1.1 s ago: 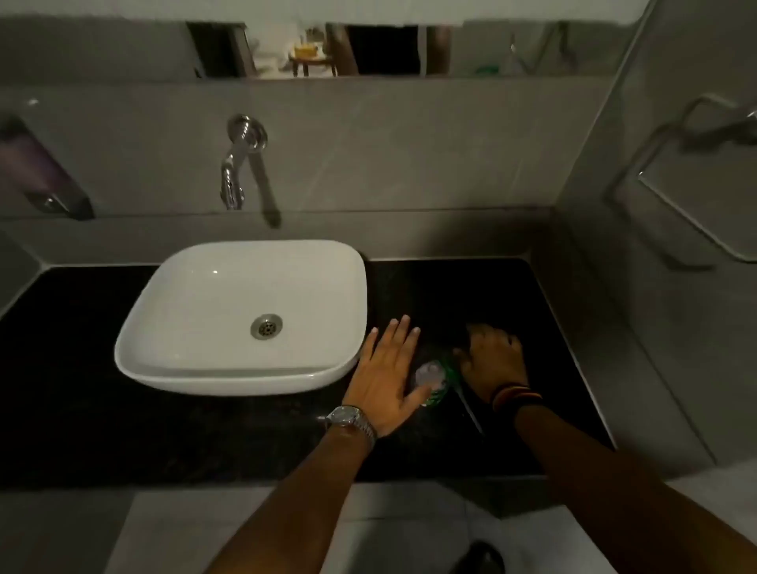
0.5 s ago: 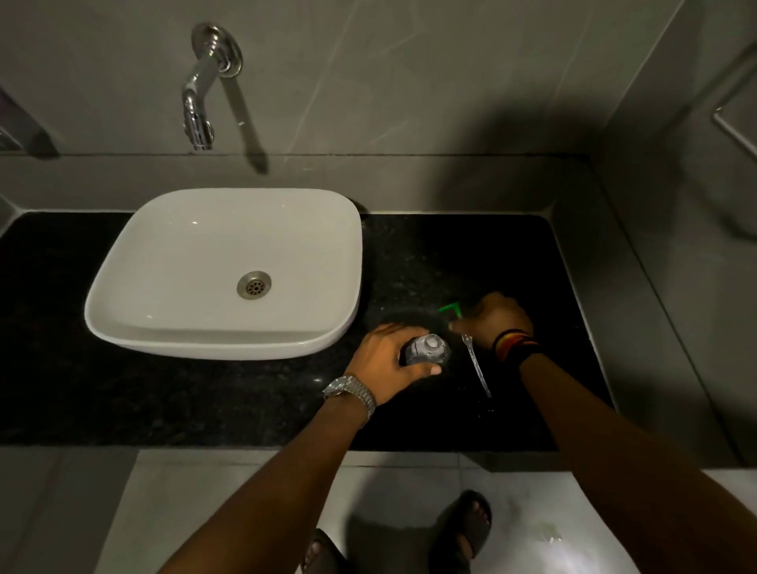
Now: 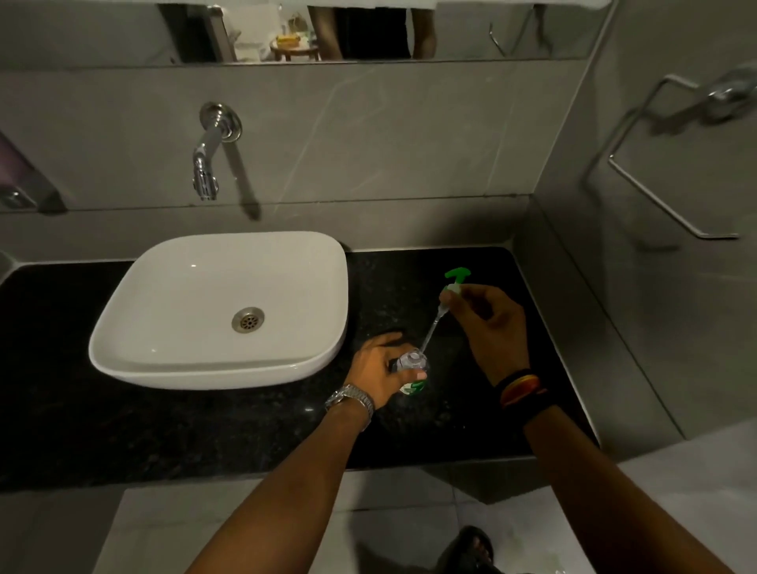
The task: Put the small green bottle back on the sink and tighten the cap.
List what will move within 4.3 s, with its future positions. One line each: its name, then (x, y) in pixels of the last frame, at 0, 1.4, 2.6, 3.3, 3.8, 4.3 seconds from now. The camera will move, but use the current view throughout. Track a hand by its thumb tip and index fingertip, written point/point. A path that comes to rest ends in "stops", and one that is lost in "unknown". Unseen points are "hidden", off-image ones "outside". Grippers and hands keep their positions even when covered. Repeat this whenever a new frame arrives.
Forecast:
green pump cap with tube: (451, 292) (415, 350) stops
right hand: (447, 296)/(454, 292) (406, 364)/(426, 358) (405, 364)/(411, 348) (409, 362)/(411, 340) (408, 366)/(422, 352) (405, 363)/(413, 344)

